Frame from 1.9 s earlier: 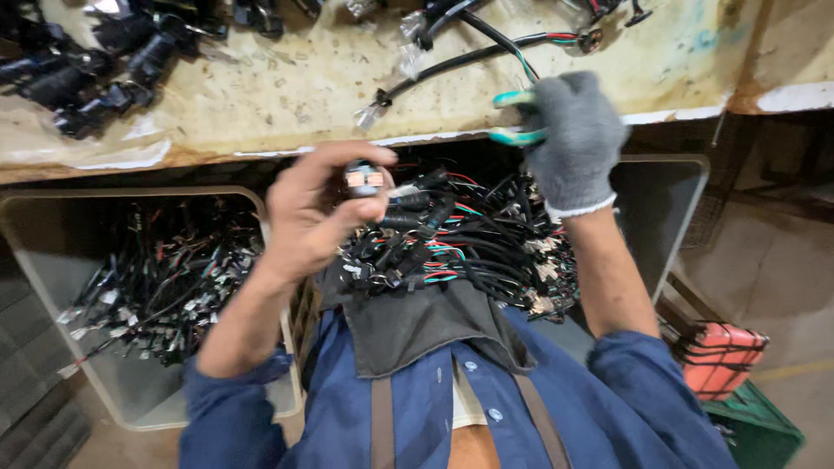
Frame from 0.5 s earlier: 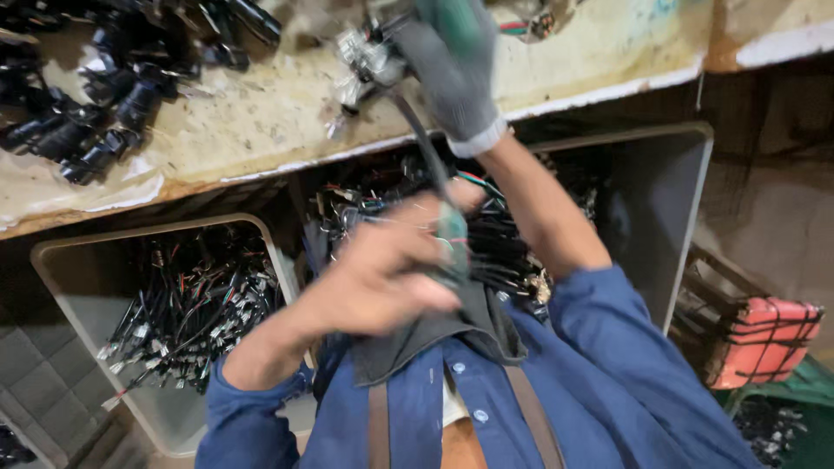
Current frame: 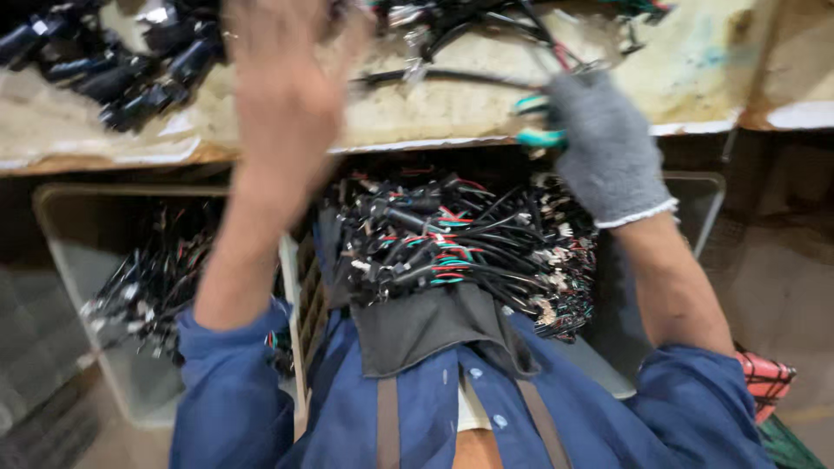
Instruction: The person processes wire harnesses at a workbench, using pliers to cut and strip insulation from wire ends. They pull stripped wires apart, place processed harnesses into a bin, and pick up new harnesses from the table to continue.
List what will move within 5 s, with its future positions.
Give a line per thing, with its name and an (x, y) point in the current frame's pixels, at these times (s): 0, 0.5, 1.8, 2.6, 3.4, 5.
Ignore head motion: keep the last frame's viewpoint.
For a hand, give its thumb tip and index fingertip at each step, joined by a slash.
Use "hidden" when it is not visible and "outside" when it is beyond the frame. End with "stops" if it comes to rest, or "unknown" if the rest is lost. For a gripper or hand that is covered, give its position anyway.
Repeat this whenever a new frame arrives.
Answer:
green-handled pliers: (540, 121) (517, 122) (656, 162) (515, 176) (514, 257) (532, 133)
black ignition switch: hidden hidden hidden (283, 17) (450, 199) hidden
black wire harness: (450, 76) (437, 80) (376, 171) hidden hidden hidden
black wire harness: hidden hidden hidden (524, 55) (503, 93) hidden
left hand: (348, 78)/(378, 36) (270, 60)/(290, 16) (467, 228)/(473, 176) (293, 62)/outside (463, 216)/(472, 167) unknown
right hand: (566, 117)/(556, 85) (533, 112)/(546, 92) (489, 178)/(501, 155) (526, 153)/(530, 125) (494, 206)/(501, 190) (540, 107)/(551, 91)

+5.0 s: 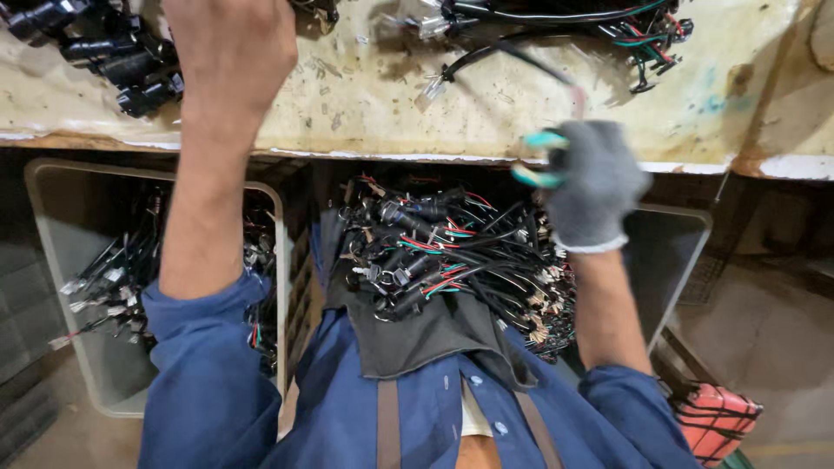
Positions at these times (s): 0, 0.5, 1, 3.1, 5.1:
green-handled pliers: (542, 159) (566, 129) (567, 143) (566, 164) (543, 159)
black wire harness: (532, 61) (507, 63) (504, 70) hidden hidden
right hand: (552, 136)/(565, 122) (556, 126)/(568, 106) (547, 142)/(561, 127) (568, 149)/(586, 132) (560, 152)/(587, 142)

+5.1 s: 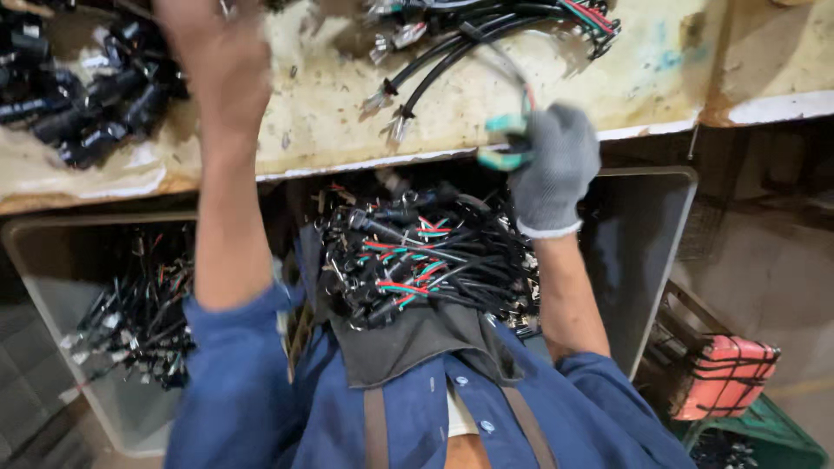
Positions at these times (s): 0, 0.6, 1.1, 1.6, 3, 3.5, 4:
green-handled pliers: (506, 142) (543, 153) (526, 105) (515, 203) (578, 104) (541, 111) (435, 286)
black ignition switch: hidden (419, 180) (442, 202) (429, 204) hidden hidden hidden
black ignition switch: hidden hidden hidden hidden hidden (399, 165) (413, 206)
black wire harness: (502, 59) (502, 68) (504, 41) (415, 93) hidden hidden hidden
black wire harness: hidden hidden hidden hidden (491, 69) (488, 69) (337, 163)
left hand: outside (438, 197)/(446, 162) (447, 213)/(459, 187) (448, 208)/(451, 181) unknown
right hand: (523, 133)/(546, 119) (538, 135)/(553, 120) (528, 101)/(548, 86) (469, 194)/(477, 186) (570, 101)/(589, 80) (544, 115)/(561, 85) (452, 243)/(434, 232)

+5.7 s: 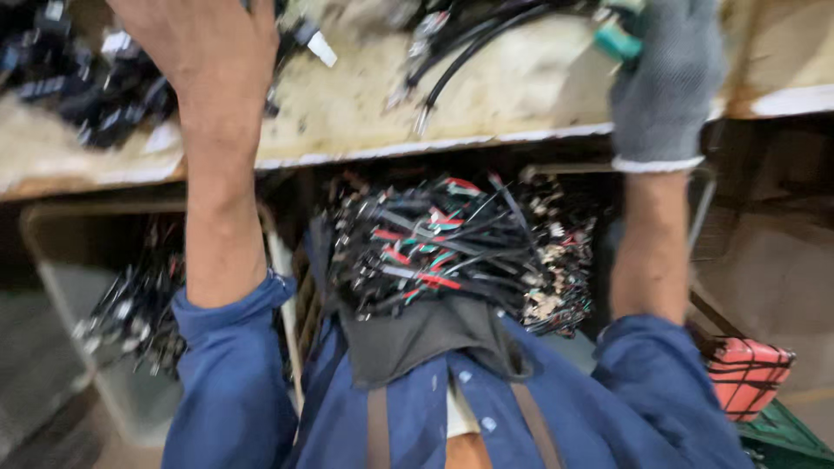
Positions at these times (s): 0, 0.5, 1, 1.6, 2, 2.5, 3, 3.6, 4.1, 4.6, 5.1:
green-handled pliers: (618, 31) (627, 97) (547, 111) (563, 79) (475, 245) (651, 200) (580, 44) (621, 44) (504, 131) (445, 266) (652, 206)
black ignition switch: hidden (341, 73) (438, 92) (431, 142) (439, 186) (436, 219) (405, 209) hidden hidden hidden hidden
black ignition switch: hidden hidden hidden hidden hidden hidden hidden (241, 70) (400, 190) (421, 194) (438, 220)
black wire harness: hidden hidden (561, 25) (542, 18) (469, 89) (476, 106) (544, 317) (463, 282) hidden hidden hidden
black wire harness: hidden hidden hidden hidden hidden hidden hidden hidden (481, 58) (394, 111) (409, 106)
right hand: (641, 50)/(637, 21) (602, 75)/(611, 69) (556, 112)/(570, 91) (569, 84)/(594, 59) (466, 216)/(463, 192) (471, 189)/(476, 159) (543, 77)/(542, 36) (554, 39)/(560, 31) (517, 124)/(531, 108) (462, 219)/(457, 210) (467, 197)/(484, 178)

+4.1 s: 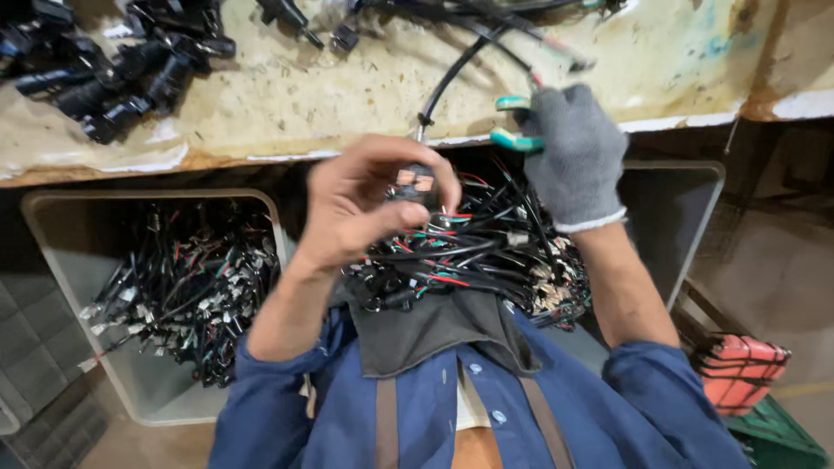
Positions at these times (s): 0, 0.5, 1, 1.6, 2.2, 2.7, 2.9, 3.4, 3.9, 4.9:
green-handled pliers: (516, 122) (455, 262) (671, 205) (533, 95) (473, 257) (687, 239) (611, 57) (543, 85) (540, 95) (662, 222)
black ignition switch: (413, 186) (432, 188) (450, 216) hidden hidden hidden hidden hidden hidden hidden
black ignition switch: (284, 13) (284, 13) (284, 13) (288, 19) (445, 187) (454, 220) hidden hidden hidden hidden
black ignition switch: hidden hidden hidden hidden hidden hidden hidden (172, 76) (440, 184) (442, 233)
black wire harness: (495, 46) (406, 102) (422, 98) hidden hidden hidden hidden hidden hidden hidden
black wire harness: hidden hidden hidden (470, 25) (414, 93) (398, 106) hidden hidden hidden hidden
black wire harness: hidden hidden hidden hidden hidden (473, 18) (461, 18) (437, 26) (438, 48) (355, 192)
left hand: (412, 209)/(416, 156) (444, 199)/(453, 169) (471, 229)/(477, 177) outside (464, 201)/(475, 163) (476, 235)/(485, 180) (447, 246)/(486, 184) (200, 104)/(160, 61) (431, 208)/(447, 167) (457, 247)/(469, 202)
right hand: (530, 116)/(545, 99) (473, 213)/(469, 205) (478, 191)/(497, 173) (531, 105)/(551, 87) (486, 194)/(491, 196) (504, 197)/(516, 174) (576, 68)/(590, 27) (552, 83)/(568, 54) (525, 99)/(550, 80) (493, 203)/(500, 197)

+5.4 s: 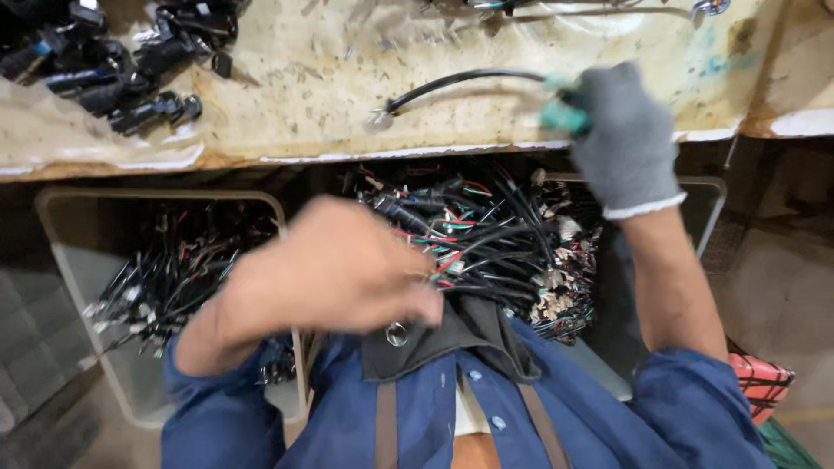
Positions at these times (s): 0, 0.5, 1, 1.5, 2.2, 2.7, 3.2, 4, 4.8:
green-handled pliers: (564, 104) (597, 89) (524, 230) (505, 220) (622, 217) (572, 109) (577, 110) (684, 244) (627, 48)
black ignition switch: (414, 259) (383, 276) hidden hidden hidden hidden hidden hidden hidden
black ignition switch: hidden (281, 9) (438, 210) (444, 210) (454, 210) (389, 308) (389, 308) hidden hidden
black wire harness: (469, 76) (567, 19) (515, 99) (394, 210) (413, 125) (491, 308) (491, 308) hidden hidden
black wire harness: hidden hidden hidden hidden hidden (474, 90) (482, 59) (395, 199) (403, 222)
left hand: (422, 307)/(394, 282) (290, 0)/outside (438, 192)/(459, 186) (450, 181)/(461, 192) (463, 203)/(469, 188) (307, 161)/(303, 145) outside (463, 220)/(473, 204) (447, 228)/(484, 173)
right hand: (584, 97)/(592, 82) (582, 87)/(590, 66) (480, 208)/(470, 192) (480, 197)/(466, 167) (497, 185)/(493, 181) (586, 102)/(612, 90) (577, 100)/(595, 96) (529, 205)/(532, 191) (634, 46)/(629, 18)

